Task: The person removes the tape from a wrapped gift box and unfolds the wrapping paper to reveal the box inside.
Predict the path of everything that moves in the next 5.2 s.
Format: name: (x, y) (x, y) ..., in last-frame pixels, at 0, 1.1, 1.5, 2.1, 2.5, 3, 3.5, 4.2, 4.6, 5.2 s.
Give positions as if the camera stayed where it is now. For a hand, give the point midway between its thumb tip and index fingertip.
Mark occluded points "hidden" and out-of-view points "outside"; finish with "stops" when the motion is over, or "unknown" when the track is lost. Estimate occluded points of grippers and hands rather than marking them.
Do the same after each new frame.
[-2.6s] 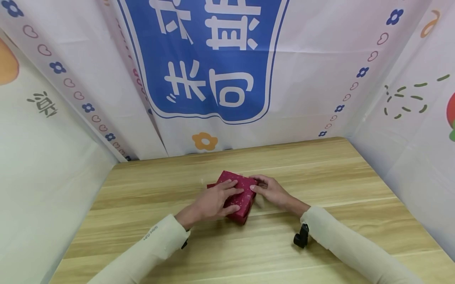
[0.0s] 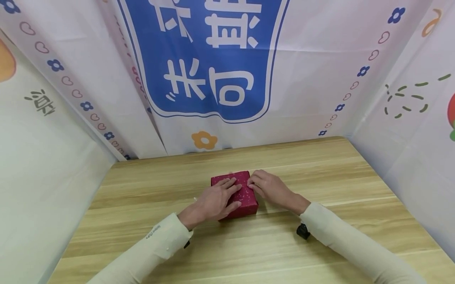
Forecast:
left hand: (234, 194) (234, 194) (234, 195) (235, 195) (234, 195) (234, 195) (234, 195) (234, 194) (226, 195) (219, 193)

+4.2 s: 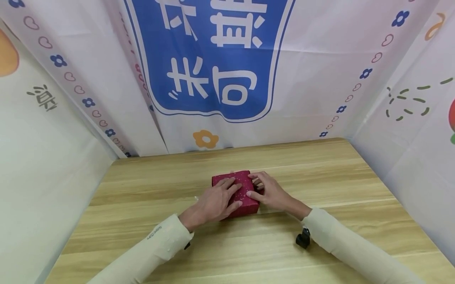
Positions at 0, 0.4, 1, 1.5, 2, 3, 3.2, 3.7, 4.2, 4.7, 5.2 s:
left hand: (235, 193) (227, 194) (221, 192) (215, 199) (214, 214) (211, 219) (211, 219) (209, 220) (210, 218) (213, 217) (214, 217)
right hand: (241, 184) (243, 185) (244, 187) (246, 198) (247, 203) (256, 200) (258, 201) (260, 201) (263, 204) (263, 207) (260, 208)

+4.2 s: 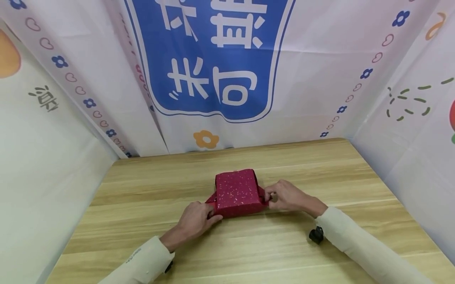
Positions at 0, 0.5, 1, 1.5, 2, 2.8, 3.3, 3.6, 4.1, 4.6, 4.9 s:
left hand: (210, 218) (213, 217) (214, 217) (215, 199) (216, 196) (215, 198) (215, 199) (215, 198) (214, 194) (213, 192) (212, 191)
right hand: (263, 204) (263, 207) (260, 208) (249, 189) (247, 189) (248, 191) (248, 193) (248, 190) (244, 181) (248, 181) (250, 179)

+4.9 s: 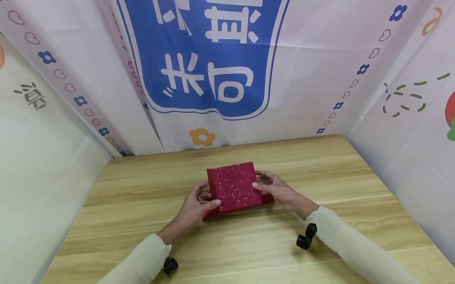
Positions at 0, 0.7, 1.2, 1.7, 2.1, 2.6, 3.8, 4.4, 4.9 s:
red gold-speckled wrapping paper: (235, 190) (236, 191) (237, 194) (236, 195) (237, 196) (237, 204) (244, 224) (243, 221) (242, 219)
left hand: (208, 190) (211, 190) (207, 192) (196, 188) (189, 195) (192, 223) (208, 242) (209, 226) (211, 199)
right hand: (247, 177) (247, 169) (251, 172) (263, 171) (272, 175) (278, 203) (261, 226) (254, 205) (248, 189)

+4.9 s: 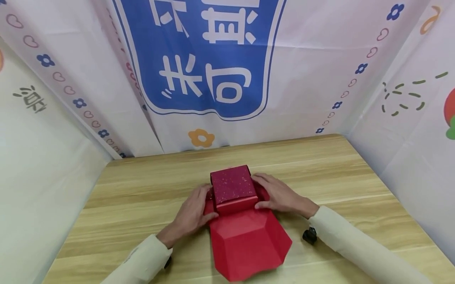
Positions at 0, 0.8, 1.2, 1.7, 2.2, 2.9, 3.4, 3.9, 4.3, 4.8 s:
left hand: (210, 199) (211, 196) (213, 196) (215, 193) (213, 187) (202, 175) (195, 164) (203, 163) (213, 171) (205, 175)
right hand: (247, 190) (244, 188) (243, 187) (240, 187) (241, 178) (250, 166) (253, 158) (244, 171) (242, 171) (251, 173)

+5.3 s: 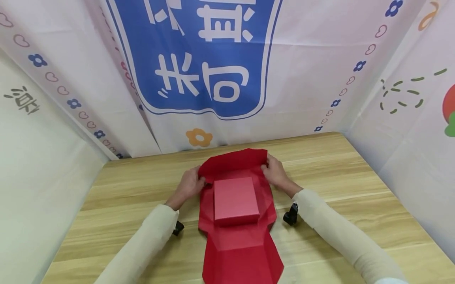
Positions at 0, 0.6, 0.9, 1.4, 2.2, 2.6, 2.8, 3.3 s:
left hand: (198, 177) (194, 169) (198, 164) (204, 175) (207, 183) (208, 188) stops
right hand: (255, 162) (255, 159) (254, 159) (253, 158) (247, 176) (246, 181) stops

